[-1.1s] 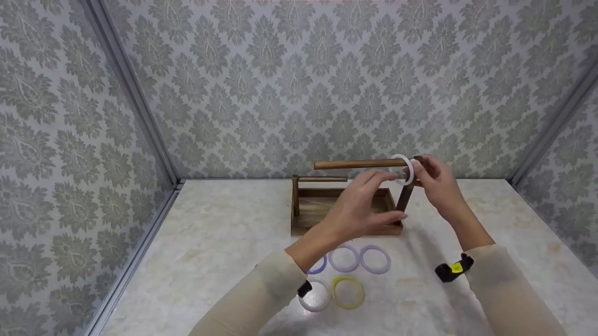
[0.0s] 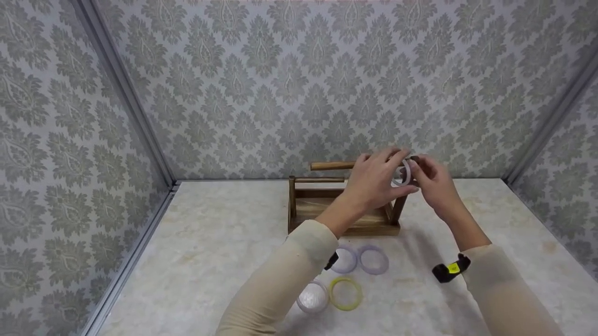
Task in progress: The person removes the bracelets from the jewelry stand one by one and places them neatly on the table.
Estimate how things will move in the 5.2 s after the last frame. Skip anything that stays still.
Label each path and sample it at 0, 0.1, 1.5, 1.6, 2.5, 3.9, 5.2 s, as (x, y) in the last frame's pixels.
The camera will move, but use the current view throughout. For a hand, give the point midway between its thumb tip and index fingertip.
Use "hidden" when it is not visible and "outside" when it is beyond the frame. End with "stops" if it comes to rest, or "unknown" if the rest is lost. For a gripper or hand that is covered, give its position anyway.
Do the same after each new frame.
white bangle bracelet: (402, 172) (402, 171) (393, 172) (387, 171) (337, 169) (305, 191) (380, 287)
left hand: (407, 168) (405, 169) (392, 170) (385, 169) (338, 166) (304, 190) (379, 283)

